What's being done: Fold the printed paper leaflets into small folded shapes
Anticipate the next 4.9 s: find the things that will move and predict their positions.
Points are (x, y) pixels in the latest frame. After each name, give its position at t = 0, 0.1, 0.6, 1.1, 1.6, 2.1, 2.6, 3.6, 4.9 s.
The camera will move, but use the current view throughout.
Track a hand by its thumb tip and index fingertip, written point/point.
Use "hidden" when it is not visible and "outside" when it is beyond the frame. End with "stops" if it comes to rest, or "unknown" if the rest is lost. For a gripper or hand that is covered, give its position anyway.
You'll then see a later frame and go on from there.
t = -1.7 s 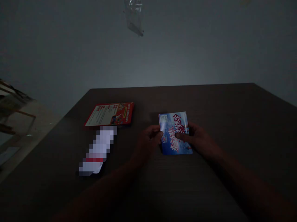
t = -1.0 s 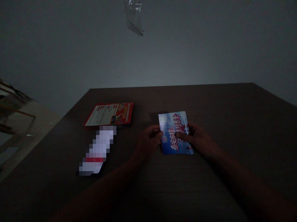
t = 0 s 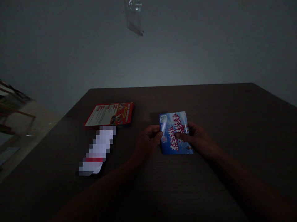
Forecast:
blue printed paper leaflet: (176, 133) (176, 133) (176, 134) (175, 132) (174, 132) (174, 133) (173, 133) (172, 136) (171, 139)
left hand: (163, 133)/(163, 129) (164, 133)/(163, 129) (164, 134)/(164, 128) (163, 133)/(163, 128) (162, 132)/(162, 127) (162, 132)/(161, 126) (162, 132)/(161, 126) (160, 134)/(156, 126) (160, 137)/(163, 137)
right hand: (176, 134)/(176, 128) (176, 135)/(176, 128) (176, 135)/(177, 125) (179, 135)/(180, 128) (181, 134)/(180, 132) (183, 133)/(181, 133) (183, 134)/(181, 132) (181, 136)/(182, 132) (183, 143)/(181, 137)

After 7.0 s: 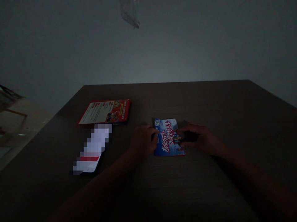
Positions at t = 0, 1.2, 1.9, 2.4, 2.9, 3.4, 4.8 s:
right hand: (181, 147)/(177, 134) (183, 154)/(176, 136) (182, 152)/(174, 138) (184, 152)/(176, 132) (185, 153)/(176, 130) (185, 155)/(176, 127) (183, 148)/(179, 118)

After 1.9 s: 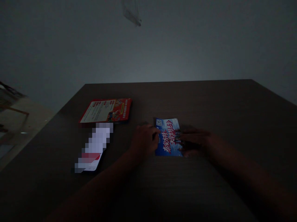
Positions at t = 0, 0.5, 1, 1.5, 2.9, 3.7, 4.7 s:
blue printed paper leaflet: (169, 137) (170, 136) (170, 137) (170, 138) (172, 136) (173, 131) (172, 128)
left hand: (157, 134)/(160, 133) (158, 134)/(161, 133) (158, 134)/(161, 133) (158, 135)/(162, 134) (160, 131)/(163, 130) (159, 129)/(161, 128) (162, 127)/(161, 130)
right hand: (184, 153)/(176, 138) (186, 152)/(177, 132) (187, 153)/(178, 130) (187, 155)/(178, 127) (185, 148)/(181, 118) (185, 129)/(183, 118) (189, 131)/(186, 126)

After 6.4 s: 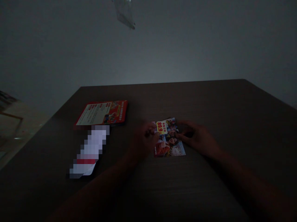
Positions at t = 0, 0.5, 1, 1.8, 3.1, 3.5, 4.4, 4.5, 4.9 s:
blue printed paper leaflet: (168, 138) (167, 138) (167, 138) (167, 139) (169, 139) (169, 138) (167, 134) (168, 135) (175, 132)
left hand: (159, 134)/(157, 129) (170, 148)/(175, 138) (171, 148)/(175, 138) (170, 148)/(175, 137) (175, 156)/(175, 143) (173, 154)/(175, 140) (160, 128)/(160, 129) (160, 128)/(161, 128) (164, 142)/(164, 122)
right hand: (176, 135)/(174, 124) (178, 137)/(174, 134) (179, 139)/(174, 133) (182, 156)/(173, 121) (181, 131)/(175, 119) (179, 129)/(178, 116) (183, 136)/(177, 129) (182, 137)/(175, 131) (187, 132)/(184, 126)

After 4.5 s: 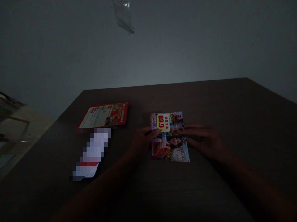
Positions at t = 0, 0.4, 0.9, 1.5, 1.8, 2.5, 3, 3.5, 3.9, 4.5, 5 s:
blue printed paper leaflet: (168, 137) (176, 134) (172, 141) (169, 127) (174, 126) (173, 147) (168, 152) (170, 153) stops
left hand: (160, 130)/(161, 129) (164, 144)/(165, 124) (171, 151)/(174, 134) (165, 140)/(167, 143) (164, 138)/(166, 144) (159, 130)/(160, 134) (171, 146)/(174, 141) (173, 149)/(177, 149) (173, 150)/(177, 150) (172, 149)/(178, 150) (172, 147)/(177, 150)
right hand: (183, 139)/(176, 133) (188, 134)/(184, 127) (183, 144)/(179, 135) (183, 139)/(178, 136) (188, 132)/(186, 141) (186, 142)/(199, 155) (182, 156)/(186, 167) (181, 155)/(183, 166) (181, 155)/(183, 166) (181, 155)/(185, 168) (181, 154)/(183, 166)

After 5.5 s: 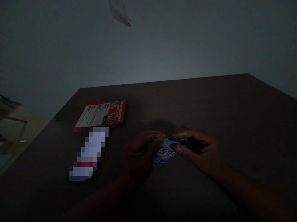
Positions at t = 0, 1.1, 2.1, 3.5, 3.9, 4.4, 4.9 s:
blue printed paper leaflet: (166, 150) (164, 147) (164, 148) (162, 149) (162, 148) (169, 156) (169, 156)
left hand: (162, 139)/(166, 140) (158, 137)/(162, 137) (155, 137)/(160, 137) (155, 134)/(159, 135) (155, 134)/(159, 135) (163, 140)/(163, 135) (168, 142)/(167, 141)
right hand: (176, 149)/(173, 140) (178, 145)/(178, 141) (180, 143)/(181, 142) (181, 142)/(181, 139) (182, 139)/(180, 138) (185, 138)/(187, 141) (185, 138)/(186, 141)

